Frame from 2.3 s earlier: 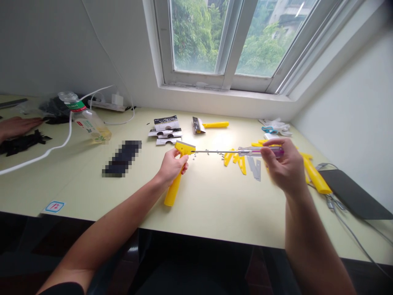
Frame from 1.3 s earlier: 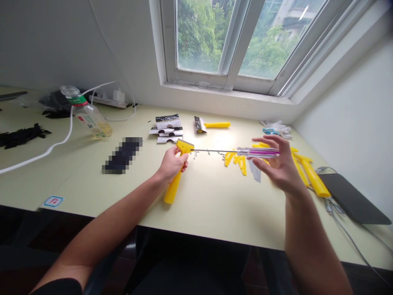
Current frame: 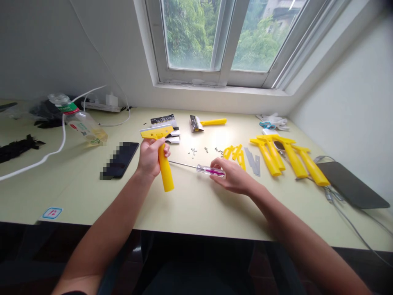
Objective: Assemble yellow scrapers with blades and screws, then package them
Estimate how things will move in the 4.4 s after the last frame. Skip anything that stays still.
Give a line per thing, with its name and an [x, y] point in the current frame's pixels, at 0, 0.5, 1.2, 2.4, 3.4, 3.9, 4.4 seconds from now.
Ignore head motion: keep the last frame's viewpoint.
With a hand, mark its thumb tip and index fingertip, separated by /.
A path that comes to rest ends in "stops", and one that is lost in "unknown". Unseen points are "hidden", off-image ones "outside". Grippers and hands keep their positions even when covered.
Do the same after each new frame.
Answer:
yellow scraper with blade: [163, 157] [179, 171] [189, 175] [190, 171] [195, 158] [184, 174] [187, 172]
left hand: [170, 140]/[161, 136] [183, 151]/[182, 149] [199, 158]/[200, 155] [203, 165]/[200, 159] [194, 162]/[205, 155] [196, 153]/[194, 147] [199, 156]/[195, 149]
right hand: [213, 177]/[213, 172] [197, 156]/[194, 159] [220, 146]/[218, 148] [209, 157]/[210, 158] [210, 152]/[204, 148] [210, 150]/[206, 150] [214, 148]/[210, 150]

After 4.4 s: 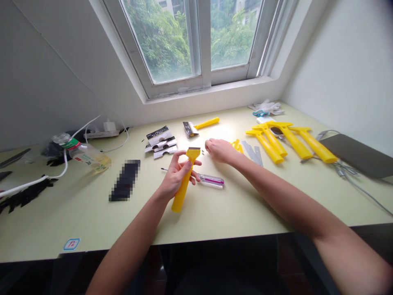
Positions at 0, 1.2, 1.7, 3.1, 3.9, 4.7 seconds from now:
yellow scraper with blade: [185, 179] [188, 189] [189, 189] [188, 183] [191, 189] [192, 189]
left hand: [193, 162]/[189, 155] [195, 169]/[197, 165] [197, 170]/[198, 167] [197, 167]/[190, 162] [203, 170]/[194, 166] [205, 171]/[197, 165]
right hand: [211, 149]/[208, 151] [203, 163]/[202, 165] [204, 165]/[204, 166] [208, 158]/[208, 155] [200, 162]/[202, 164] [200, 164]/[202, 166]

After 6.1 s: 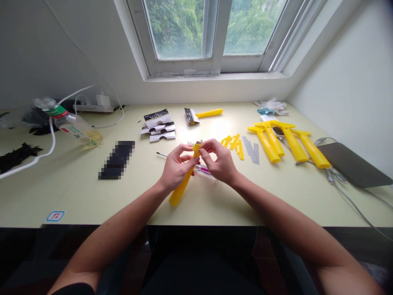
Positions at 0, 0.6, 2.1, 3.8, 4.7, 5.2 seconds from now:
yellow scraper with blade: [187, 175] [176, 163] [178, 167] stops
clear and purple screwdriver: [198, 168] [201, 166] [237, 131] hidden [234, 133] [233, 134]
small screw: [200, 150] hidden [186, 140] hidden [182, 141] [181, 140]
left hand: [201, 158]/[194, 153] [184, 143]/[176, 140] [189, 148]/[181, 146] [190, 150]/[183, 147] [185, 146]/[177, 144] [185, 146]/[176, 144]
right hand: [200, 151]/[201, 152] [215, 169]/[215, 166] [265, 115]/[270, 117] unknown

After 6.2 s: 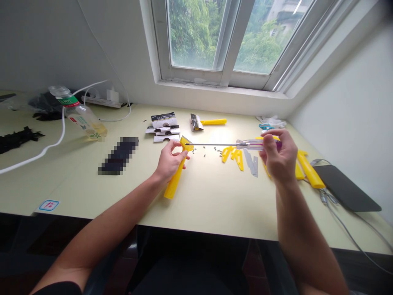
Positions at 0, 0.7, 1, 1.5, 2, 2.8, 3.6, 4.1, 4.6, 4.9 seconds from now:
yellow scraper with blade: [177, 170] [176, 167] [176, 167] [176, 167] [176, 166] [178, 166] [174, 166] [163, 149] [194, 159] [206, 151]
clear and purple screwdriver: [239, 144] [235, 143] [235, 141] [235, 141] [237, 142] [240, 142] [233, 143] [209, 171] [203, 172] [203, 172]
left hand: [191, 150]/[182, 147] [188, 148]/[180, 146] [189, 149]/[181, 147] [188, 149]/[181, 147] [187, 148]/[180, 145] [191, 149]/[181, 146] [187, 147]/[178, 145] [163, 135]/[160, 129] [199, 144]/[193, 148] [179, 125]/[174, 119]
right hand: [260, 139]/[263, 133] [251, 143]/[256, 133] [252, 143]/[260, 132] [250, 145]/[258, 132] [255, 142]/[260, 136] [259, 140]/[262, 138] [249, 143]/[253, 145] [220, 179]/[220, 176] [191, 167]/[190, 164] [204, 157]/[200, 158]

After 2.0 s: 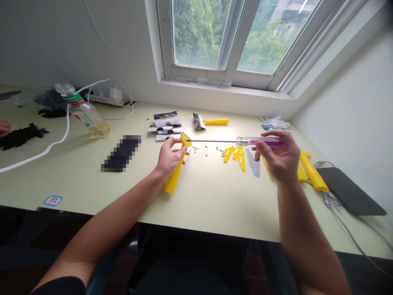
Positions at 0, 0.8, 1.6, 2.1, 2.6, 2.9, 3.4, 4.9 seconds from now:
yellow scraper with blade: [177, 165] [180, 165] [176, 165] [166, 147] [197, 159] [209, 151] [227, 142] [238, 148]
clear and purple screwdriver: [239, 142] [242, 142] [236, 143] [210, 171] [206, 171] stops
black and white cardboard sleeve: [166, 119] [166, 119] [166, 119] [166, 119] [166, 119] [170, 117] [177, 121] [194, 156]
left hand: [189, 147]/[182, 144] [193, 148]/[183, 145] [189, 146]/[180, 144] [166, 133]/[163, 128] [201, 143]/[195, 147] [181, 124]/[177, 118] [175, 129]/[178, 117] [193, 149]/[199, 150]
right hand: [258, 143]/[264, 137] [262, 140]/[265, 139] [252, 144]/[256, 146] [221, 179]/[221, 176] [193, 166]/[192, 163] [206, 157]/[202, 157] [226, 145]/[226, 142] [223, 150]/[230, 148]

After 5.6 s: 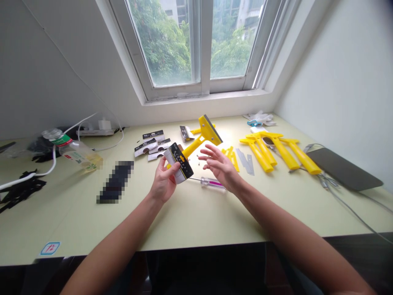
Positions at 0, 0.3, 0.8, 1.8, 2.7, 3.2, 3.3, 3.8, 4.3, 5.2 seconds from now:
yellow scraper with blade: [193, 146] [199, 154] [198, 160] [176, 190] [204, 125] [198, 127] stops
black and white cardboard sleeve: [179, 162] [183, 168] [185, 167] [186, 163] [188, 128] [188, 133] stops
yellow scraper handle: [266, 149] [266, 149] [266, 149] [266, 149] [266, 149] [266, 149] [266, 149] [266, 143] [182, 158] [182, 175]
left hand: [180, 163]/[174, 153] [185, 169]/[177, 157] [189, 171]/[174, 150] [180, 162]/[170, 158] [189, 128]/[186, 124] [194, 146]/[192, 139] [194, 145]/[193, 139] [194, 144]/[192, 138] [190, 150]/[192, 152] [191, 168]/[192, 168]
right hand: [208, 158]/[205, 146] [219, 145]/[218, 144] [215, 151]/[219, 153] [204, 158]/[196, 154] [206, 168]/[207, 172] [222, 157]/[219, 156] [243, 147]/[240, 146] [267, 144]/[268, 143] [205, 166]/[202, 168] [245, 160]/[253, 162]

